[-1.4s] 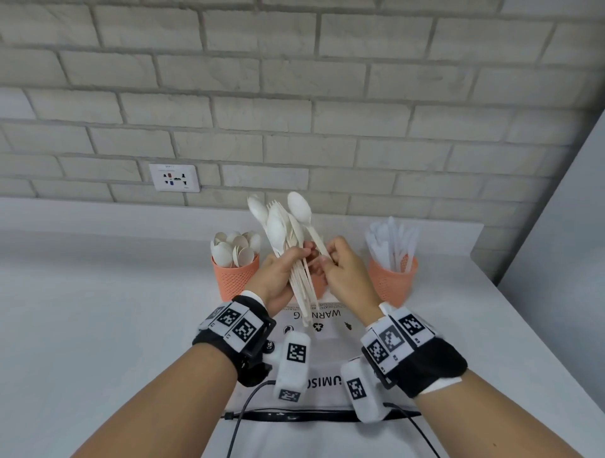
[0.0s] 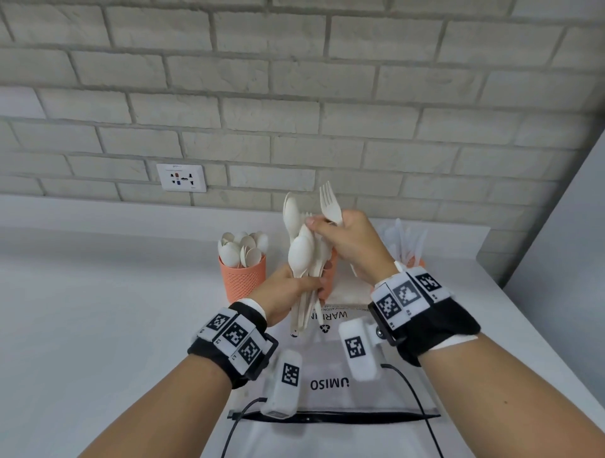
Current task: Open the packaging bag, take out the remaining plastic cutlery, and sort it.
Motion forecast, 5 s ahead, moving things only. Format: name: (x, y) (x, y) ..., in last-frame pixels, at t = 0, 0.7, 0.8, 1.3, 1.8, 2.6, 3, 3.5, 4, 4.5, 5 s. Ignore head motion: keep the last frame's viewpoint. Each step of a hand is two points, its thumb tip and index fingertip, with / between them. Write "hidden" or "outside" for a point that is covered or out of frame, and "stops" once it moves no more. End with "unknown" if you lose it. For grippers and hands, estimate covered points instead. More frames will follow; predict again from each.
bunch of white plastic spoons: (302, 263) (286, 264) (285, 264) (273, 257) (268, 261) (251, 256) (261, 251) (255, 250) (269, 233) (292, 228) (267, 212)
bunch of white plastic forks: (334, 215) (395, 176) (368, 189) (312, 249) (309, 251) (354, 202) (351, 204) (312, 246) hidden hidden hidden
left hand: (326, 280)/(332, 271) (311, 277)/(320, 272) (307, 271)/(317, 270) (299, 258)/(313, 257) (293, 251)/(302, 250) (279, 257)/(266, 242) (282, 252)/(286, 252) (283, 257)/(285, 264) (287, 239)/(270, 222) (236, 253)/(236, 221) (248, 245)/(233, 222)
right hand: (308, 216)/(309, 224) (392, 150)/(384, 144) (356, 171)/(347, 174) (295, 265)/(299, 256) (302, 256)/(298, 252) (355, 203)/(359, 188) (348, 207)/(359, 190) (329, 219)/(318, 217) (250, 242)/(266, 224) (273, 226)/(276, 226) (246, 216)/(262, 198)

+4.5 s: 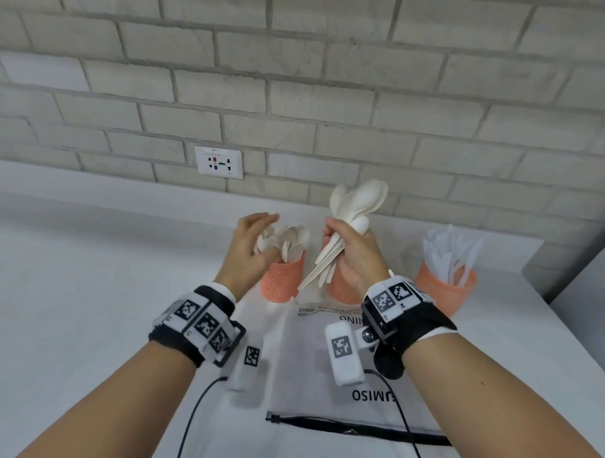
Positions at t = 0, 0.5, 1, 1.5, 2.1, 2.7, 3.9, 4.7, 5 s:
bunch of white plastic spoons: (344, 227) (316, 207) (317, 204) (287, 249) hidden hidden hidden hidden hidden
bunch of white plastic knives: hidden hidden hidden hidden hidden hidden (378, 368) (527, 238) (454, 253)
translucent packaging bag with black zipper: (359, 370) (359, 370) (359, 370) (359, 370) (359, 370) (396, 363) (393, 364) (429, 394) (429, 394)
left hand: (284, 249)/(283, 215) (290, 239)/(274, 213) (281, 234)/(279, 219) (276, 231)/(280, 220) (338, 273)/(326, 267) (347, 363)/(366, 377) (347, 330)/(367, 304) (378, 431)/(367, 397) (362, 451)/(367, 397)
right hand: (324, 223)/(327, 224) (293, 210)/(311, 191) (298, 200)/(312, 194) (298, 214)/(289, 204) (333, 271)/(331, 268) (433, 352)/(424, 347) (401, 393)/(385, 394) (509, 245)/(497, 239) (468, 251)/(467, 252)

